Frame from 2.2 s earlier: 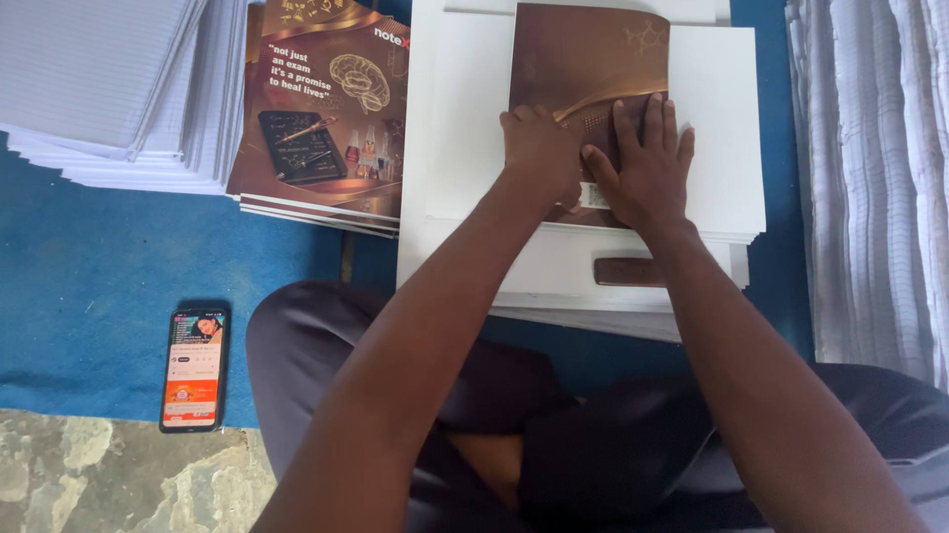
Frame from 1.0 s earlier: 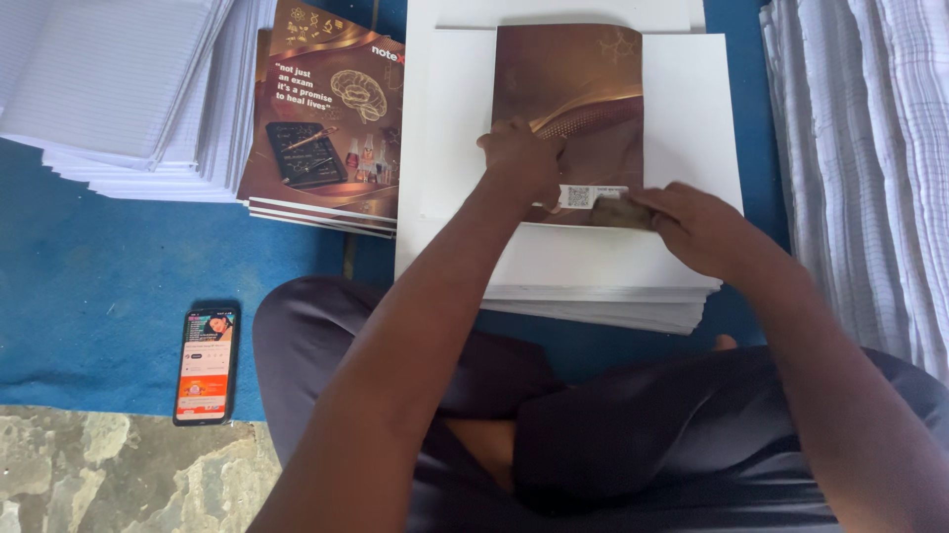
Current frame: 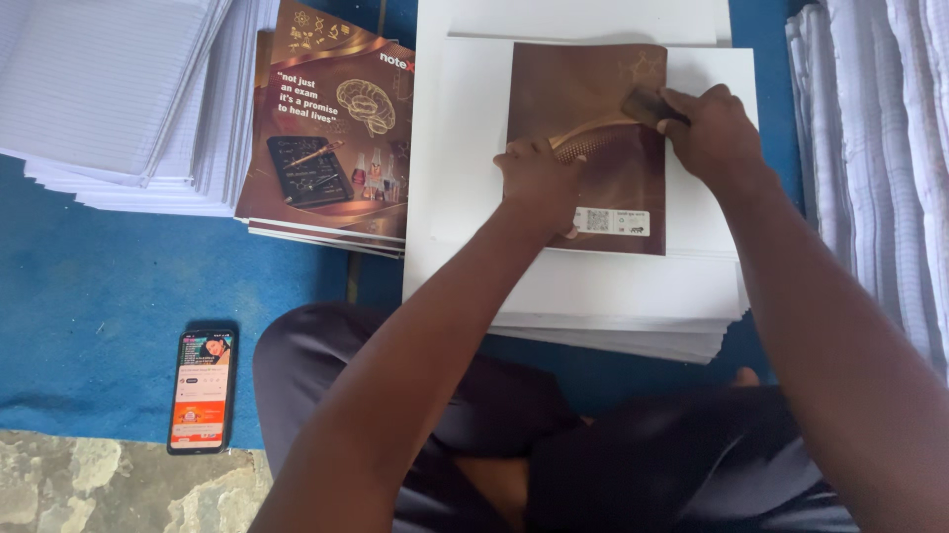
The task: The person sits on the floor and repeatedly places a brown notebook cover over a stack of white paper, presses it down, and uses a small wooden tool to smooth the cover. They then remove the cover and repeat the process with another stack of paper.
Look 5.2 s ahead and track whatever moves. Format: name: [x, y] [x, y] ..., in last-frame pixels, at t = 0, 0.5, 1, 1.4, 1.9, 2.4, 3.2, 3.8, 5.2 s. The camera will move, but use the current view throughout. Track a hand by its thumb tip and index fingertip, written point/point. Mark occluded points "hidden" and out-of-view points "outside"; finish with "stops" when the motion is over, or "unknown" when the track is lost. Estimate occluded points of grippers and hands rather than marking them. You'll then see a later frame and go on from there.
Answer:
small wooden smoothing tool: [658, 113] [671, 54] [652, 114] [649, 221] [659, 282] [690, 309] stops
brown notebook cover, white inside: [587, 148] [587, 146] [588, 147] [588, 143] [585, 141] [586, 141] [581, 127] [504, 42] [330, 109]
left hand: [570, 238]/[580, 159] [570, 233]/[576, 157] [571, 237]/[578, 159] [567, 236]/[578, 162] [568, 234]/[579, 160] [572, 231]/[565, 150] [597, 225]/[626, 185] [457, 143]/[462, 97] [291, 198]/[235, 224]
right hand: [661, 127]/[665, 90] [666, 69]/[684, 47] [658, 129]/[660, 96] [656, 222]/[646, 190] [653, 271]/[650, 258] [669, 242]/[677, 234] [673, 207]/[664, 211] [662, 217]/[648, 215] [662, 216]/[653, 220]

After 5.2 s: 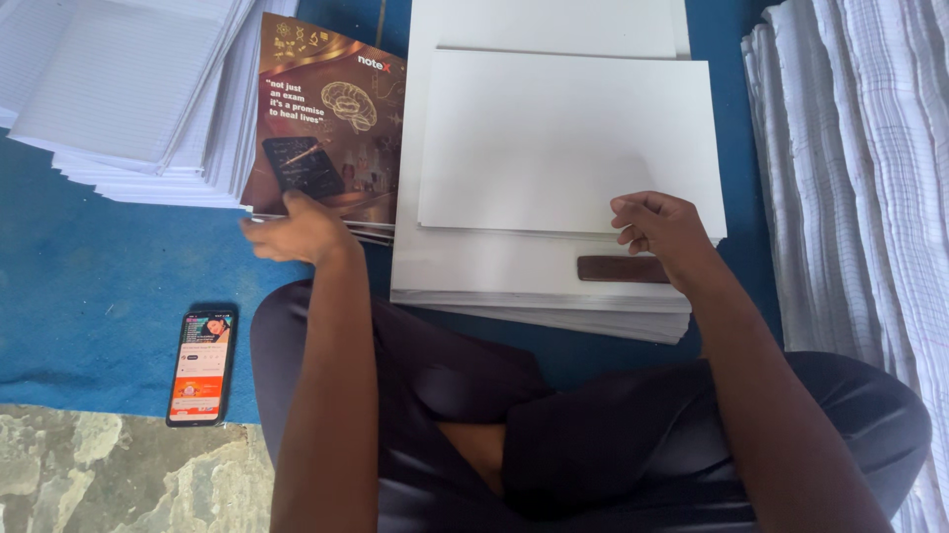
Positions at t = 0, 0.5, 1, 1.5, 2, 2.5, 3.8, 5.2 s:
brown notebook cover, white inside: [571, 144] [571, 144] [571, 144] [574, 137] [581, 132] [598, 127] [557, 111] [537, 123]
left hand: [289, 195]/[237, 218] [292, 177]/[234, 171] [461, 188]/[446, 167] [485, 200]/[463, 174] [431, 156]/[418, 156] [438, 170]/[423, 146] [481, 185]/[473, 163] [497, 198]/[478, 147]
right hand: [619, 204]/[614, 210] [617, 204]/[614, 207] [676, 198]/[722, 174] [701, 196]/[744, 185] [742, 183]/[759, 173] [757, 170]/[766, 153] [519, 233]/[514, 191] [568, 152]/[608, 101]

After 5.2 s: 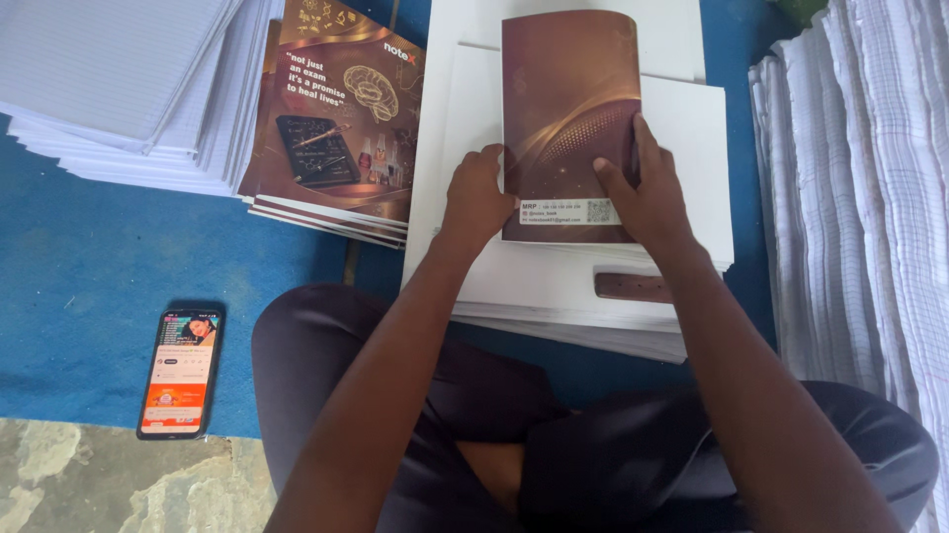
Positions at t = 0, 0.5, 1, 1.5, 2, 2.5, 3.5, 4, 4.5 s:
small wooden smoothing tool: [635, 287] [635, 287] [635, 287] [635, 287] [635, 287] [635, 287] [635, 287] [642, 279] [648, 233]
brown notebook cover, white inside: [572, 129] [580, 135] [582, 145] [578, 148] stops
left hand: [514, 201]/[500, 147] [503, 188]/[486, 150] [503, 167]/[494, 160] [500, 166]/[488, 161] [505, 167]/[504, 141] [549, 183]/[532, 157] [560, 213]/[555, 152] stops
right hand: [598, 161]/[641, 113] [601, 169]/[652, 126] [597, 173]/[644, 114] [591, 176]/[635, 116] [588, 180]/[628, 124] [586, 182]/[623, 136] [653, 232]/[651, 216] [655, 300]/[648, 267] [651, 247]/[646, 210]

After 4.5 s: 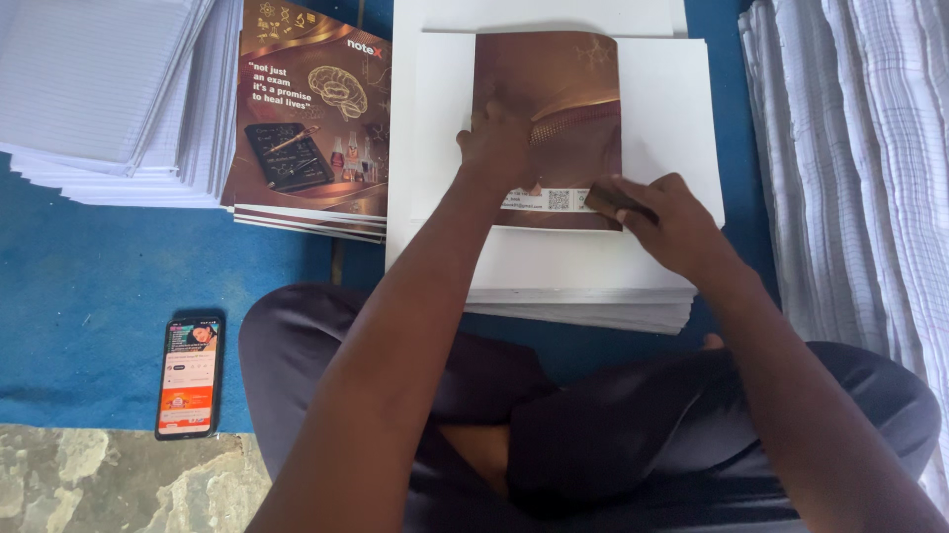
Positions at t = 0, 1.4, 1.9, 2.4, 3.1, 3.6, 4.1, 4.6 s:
small wooden smoothing tool: [623, 204] [618, 54] [615, 95] [610, 202] [615, 246] [637, 251] stops
brown notebook cover, white inside: [546, 130] [546, 135] [546, 137] [546, 134] [544, 135] [548, 127] [543, 118] [484, 58]
left hand: [532, 194]/[521, 131] [535, 194]/[525, 138] [534, 197]/[526, 138] [534, 197]/[525, 134] [532, 195]/[526, 132] [534, 187]/[521, 134] [566, 212]/[585, 169] [468, 132]/[480, 94]
right hand: [624, 218]/[618, 181] [614, 67]/[633, 44] [613, 114]/[620, 86] [617, 216]/[607, 184] [592, 261]/[614, 234] [617, 194]/[616, 202] [621, 179]/[616, 189] [622, 175]/[607, 192]

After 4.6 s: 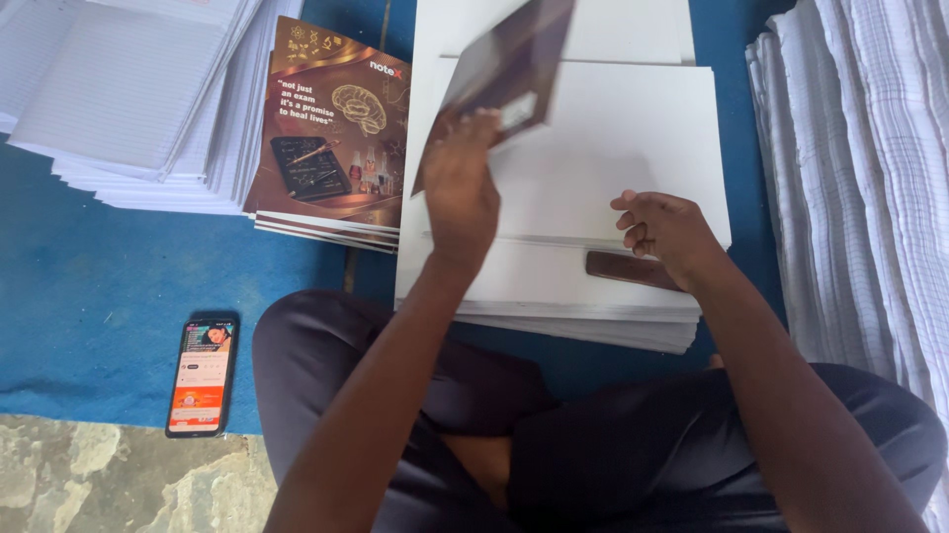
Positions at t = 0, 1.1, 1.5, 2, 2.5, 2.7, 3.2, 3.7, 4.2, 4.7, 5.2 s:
brown notebook cover, white inside: [497, 81] [326, 112] [335, 119] stops
brown notebook cover, white inside: [578, 154] [578, 154] [578, 154] [578, 154] [581, 141] [588, 136] [586, 131] [595, 140] [627, 139] [602, 136] [575, 117]
left hand: [479, 150]/[492, 115] [334, 191]/[282, 194] [330, 179]/[241, 173] [470, 188]/[442, 157] [481, 198]/[436, 157] [478, 188]/[429, 153] [418, 167]/[411, 158] [448, 170]/[431, 154] [481, 178]/[466, 155] [484, 189]/[474, 166] [488, 192]/[487, 163]
right hand: [628, 194]/[614, 211] [619, 218]/[619, 215] [642, 209]/[649, 203] [690, 199]/[731, 181] [704, 192]/[731, 189] [732, 176]/[747, 166] [746, 174]/[743, 172] [754, 176]/[759, 167] [770, 152]/[766, 137] [606, 212]/[636, 141] [532, 234]/[532, 173]

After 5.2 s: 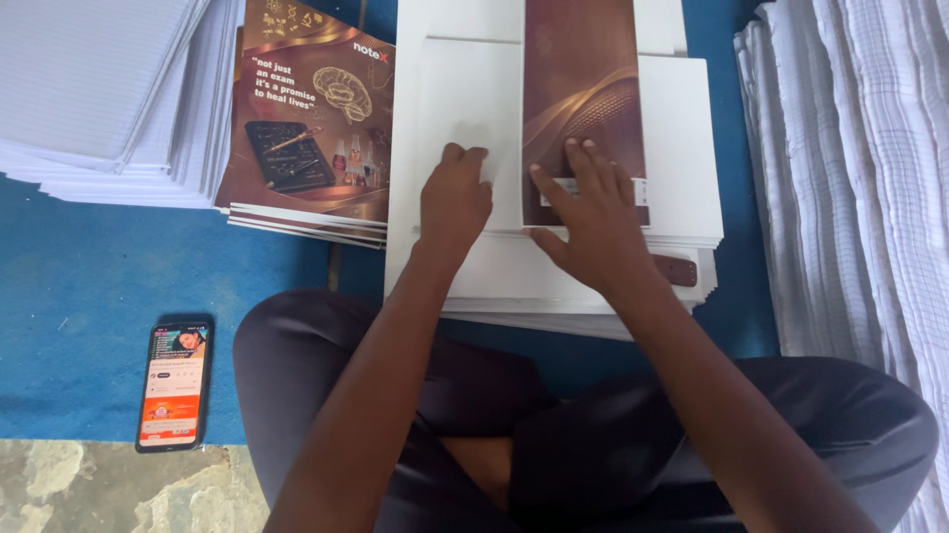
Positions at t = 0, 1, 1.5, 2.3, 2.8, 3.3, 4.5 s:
small wooden smoothing tool: [672, 271] [672, 271] [672, 271] [672, 271] [672, 271] [672, 271] [620, 263]
brown notebook cover, white inside: [583, 113] [551, 116] [558, 127] [554, 134] stops
left hand: [483, 187]/[483, 156] [490, 161]/[480, 172] [487, 173]/[461, 139] [464, 172]/[459, 145] [466, 173]/[464, 147] [490, 183]/[491, 168] [536, 224]/[533, 167]
right hand: [531, 233]/[533, 170] [576, 133]/[615, 76] [575, 148]/[618, 100] [560, 155]/[604, 105] [555, 161]/[601, 109] [558, 162]/[597, 120] [629, 289]/[639, 257]

